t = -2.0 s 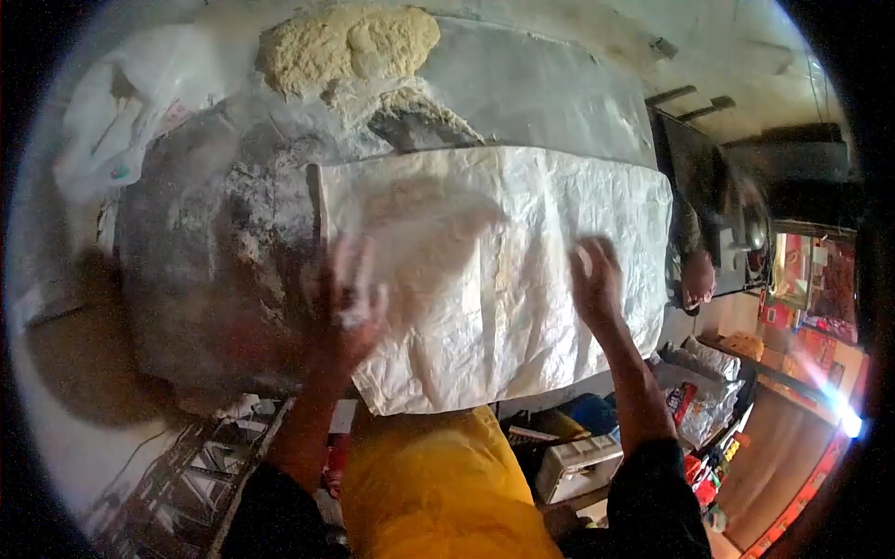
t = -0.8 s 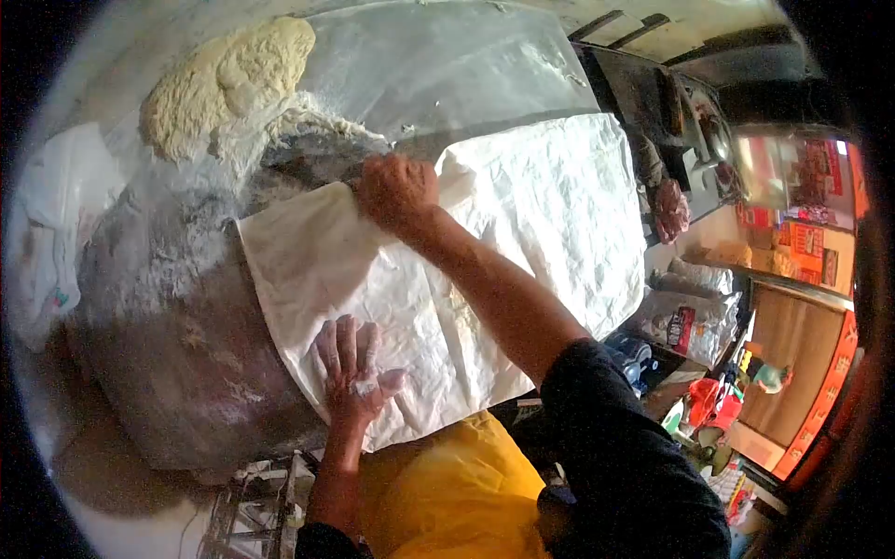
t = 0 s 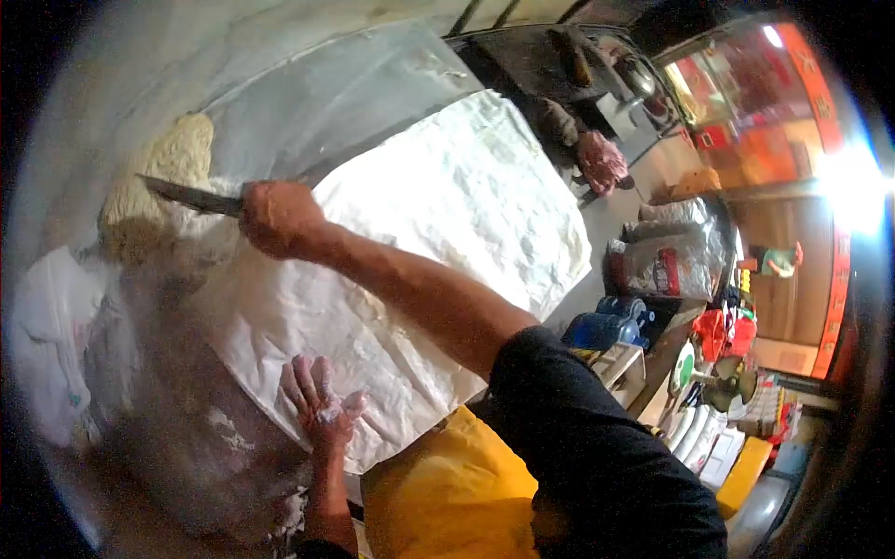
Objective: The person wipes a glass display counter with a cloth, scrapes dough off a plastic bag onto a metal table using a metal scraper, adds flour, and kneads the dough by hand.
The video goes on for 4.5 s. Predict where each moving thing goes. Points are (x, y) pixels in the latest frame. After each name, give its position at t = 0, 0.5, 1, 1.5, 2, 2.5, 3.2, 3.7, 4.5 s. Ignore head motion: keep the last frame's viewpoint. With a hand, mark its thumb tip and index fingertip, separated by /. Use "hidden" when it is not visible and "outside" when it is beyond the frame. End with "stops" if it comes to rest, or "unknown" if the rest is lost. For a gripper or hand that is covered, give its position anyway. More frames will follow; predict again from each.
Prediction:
white woven flour sack: (413, 259) (438, 265) (452, 262) (389, 282) (357, 303) (351, 296) (347, 301) (357, 289) (351, 315)
metal cleaver scraper: (196, 197) (292, 214) (398, 356) (401, 399) (365, 407) (350, 340) (387, 380) (393, 384) (368, 282)
left hand: (361, 391)/(321, 362) (354, 402)/(327, 369) (422, 423)/(415, 389) (387, 421)/(380, 406) (417, 444)/(402, 421) (412, 445)/(408, 414) (417, 426)/(404, 393) (412, 422)/(406, 392) (406, 425)/(410, 396)
right hand: (252, 223)/(257, 213) (356, 289)/(367, 282) (460, 373)/(462, 349) (470, 411)/(452, 384) (444, 400)/(416, 385) (442, 326)/(417, 321) (462, 354)/(436, 341) (467, 356)/(440, 347) (451, 283)/(433, 269)

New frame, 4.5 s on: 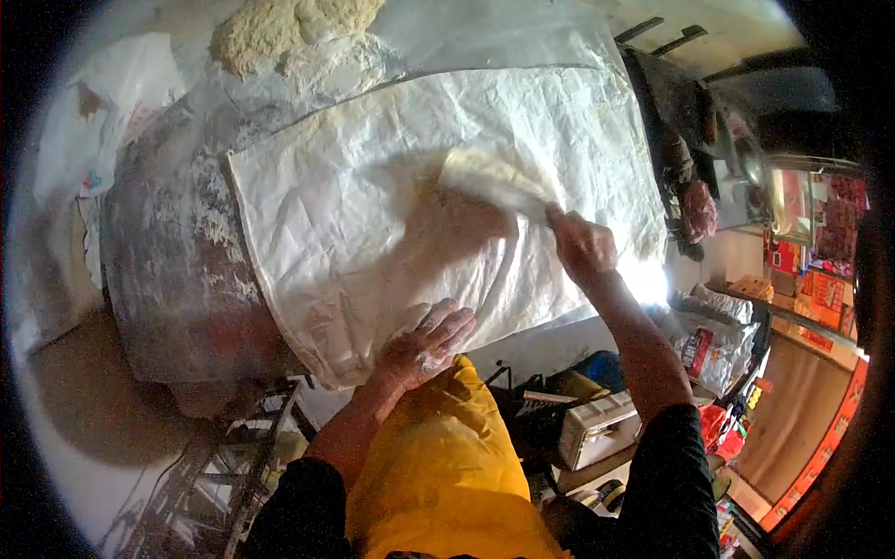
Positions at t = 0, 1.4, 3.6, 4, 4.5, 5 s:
white woven flour sack: (447, 217) (433, 213) (455, 220) (475, 212) (483, 196) (470, 195)
metal cleaver scraper: (496, 184) (491, 93) (463, 289) (579, 98) (507, 249) (523, 143)
left hand: (448, 351)/(472, 321) (451, 360)/(473, 325) (456, 355)/(456, 340) (477, 338)/(482, 297) (492, 327)/(492, 290) (489, 323)/(492, 284)
right hand: (562, 230)/(552, 211) (542, 149)/(538, 148) (536, 308)/(525, 286) (615, 146)/(613, 137) (571, 275)/(564, 245) (576, 178)/(571, 169)

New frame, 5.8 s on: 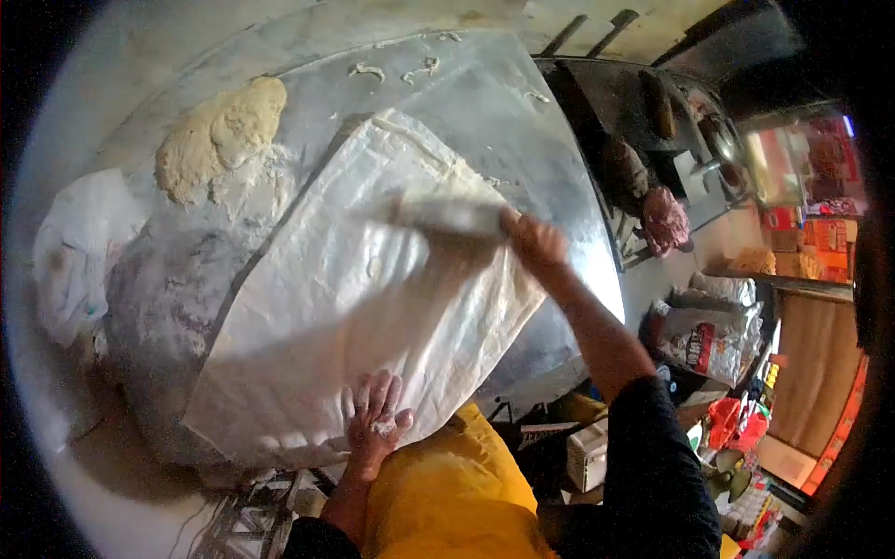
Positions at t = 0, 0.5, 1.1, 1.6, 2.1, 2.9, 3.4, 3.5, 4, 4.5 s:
metal cleaver scraper: (450, 217) (464, 264) (512, 232) (401, 319) (408, 283) (500, 274) (488, 303) (513, 251) (471, 307) (476, 209)
left hand: (411, 411)/(397, 377) (411, 410)/(398, 377) (411, 413)/(397, 378) (411, 422)/(396, 384) (409, 418)/(394, 382) (393, 421)/(383, 389) (406, 421)/(385, 387) (402, 421)/(383, 387) (404, 416)/(388, 390) (397, 435)/(383, 401)
right hand: (517, 235)/(507, 218) (532, 279)/(527, 265) (563, 262)/(558, 242) (465, 320)/(453, 301) (472, 293)/(466, 281) (553, 295)/(551, 281) (549, 322)/(542, 295) (557, 291)/(554, 265) (533, 328)/(529, 313) (529, 247)/(524, 239)

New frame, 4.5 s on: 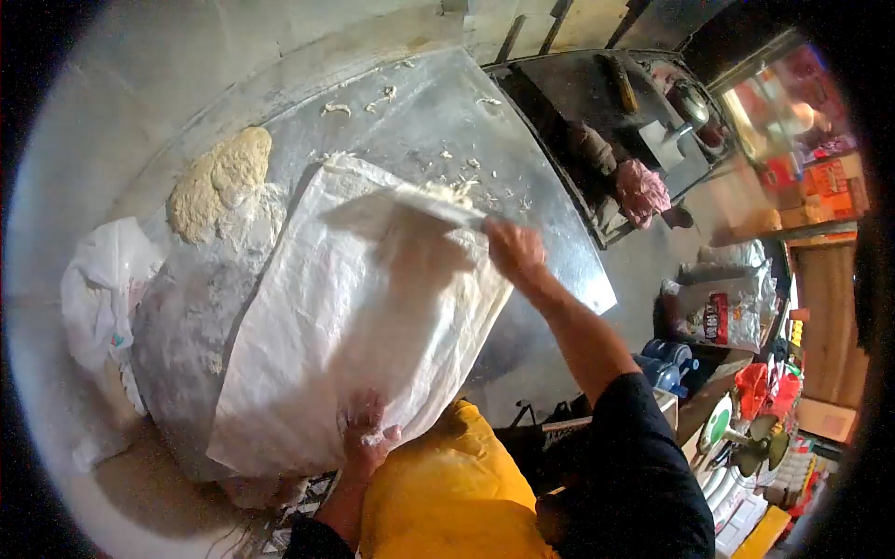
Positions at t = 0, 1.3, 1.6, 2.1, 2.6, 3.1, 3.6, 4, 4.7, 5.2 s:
white woven flour sack: (350, 314) (325, 333) (328, 356) (344, 255) (302, 296) (336, 341) (348, 329) (330, 331) (337, 330) (304, 341)
metal cleaver scraper: (441, 210) (492, 202) stops
left hand: (399, 429)/(381, 396) (375, 458)/(358, 427) (366, 468)/(363, 447) (249, 369)/(254, 355) (292, 447)/(264, 434) (280, 429)/(285, 413) (305, 443)/(288, 426) (254, 411)/(248, 393) (261, 434)/(265, 423) (260, 421)/(287, 405)
right hand: (494, 235)/(489, 229) (470, 277)/(471, 281) (554, 262)/(532, 244) (362, 313)/(363, 268) (412, 337)/(409, 340) (448, 365)/(451, 358) (455, 360)/(453, 359) (449, 360)/(452, 359) (483, 322)/(487, 319) (365, 416)/(363, 406)

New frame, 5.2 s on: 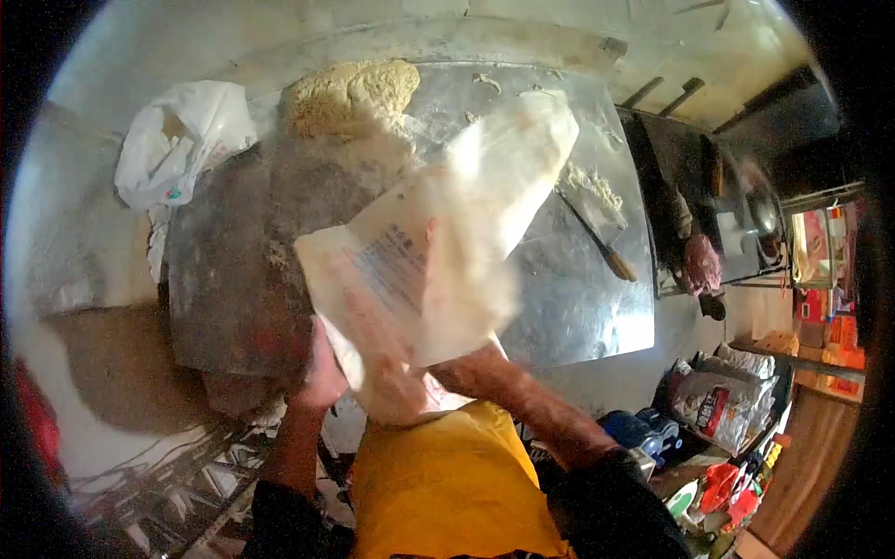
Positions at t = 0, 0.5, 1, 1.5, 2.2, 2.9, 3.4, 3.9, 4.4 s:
white woven flour sack: (434, 259) (319, 293) (83, 310) (156, 246) (153, 272) stops
metal cleaver scraper: (594, 221) (594, 221) (594, 221) (594, 221) (594, 221) (594, 221) (572, 203) (400, 237) (342, 195)
left hand: (324, 323)/(354, 319) (283, 345)/(285, 333) (79, 322)/(78, 315) (169, 303)/(168, 298) (203, 288)/(186, 274) (352, 280)/(346, 263) (372, 310)/(373, 296) (322, 331)/(327, 328) (291, 353)/(299, 344)
right hand: (435, 354)/(433, 345) (423, 395)/(407, 374) (380, 359)/(380, 348) (337, 370)/(345, 359) (352, 356)/(355, 349) (603, 281)/(619, 259) (556, 266)/(564, 255) (436, 306)/(444, 286) (359, 300)/(365, 293)

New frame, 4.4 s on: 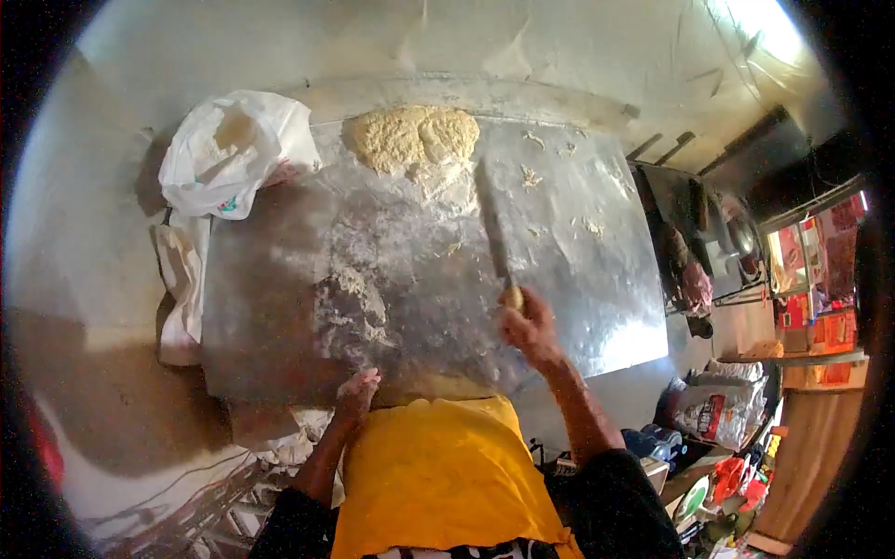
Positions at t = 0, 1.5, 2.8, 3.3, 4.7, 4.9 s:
metal cleaver scraper: (495, 224) (504, 239) (511, 247) (576, 244) (480, 130) (461, 136)
left hand: (367, 378)/(373, 370) (227, 153)/(224, 151) (389, 124)/(392, 124) (387, 174)/(381, 173) (372, 134)/(362, 127) (408, 115)/(402, 119)
right hand: (502, 311)/(500, 306) (512, 301)/(529, 284) (518, 301)/(525, 294) (577, 293)/(577, 296) (484, 154)/(486, 154) (463, 158)/(466, 159)

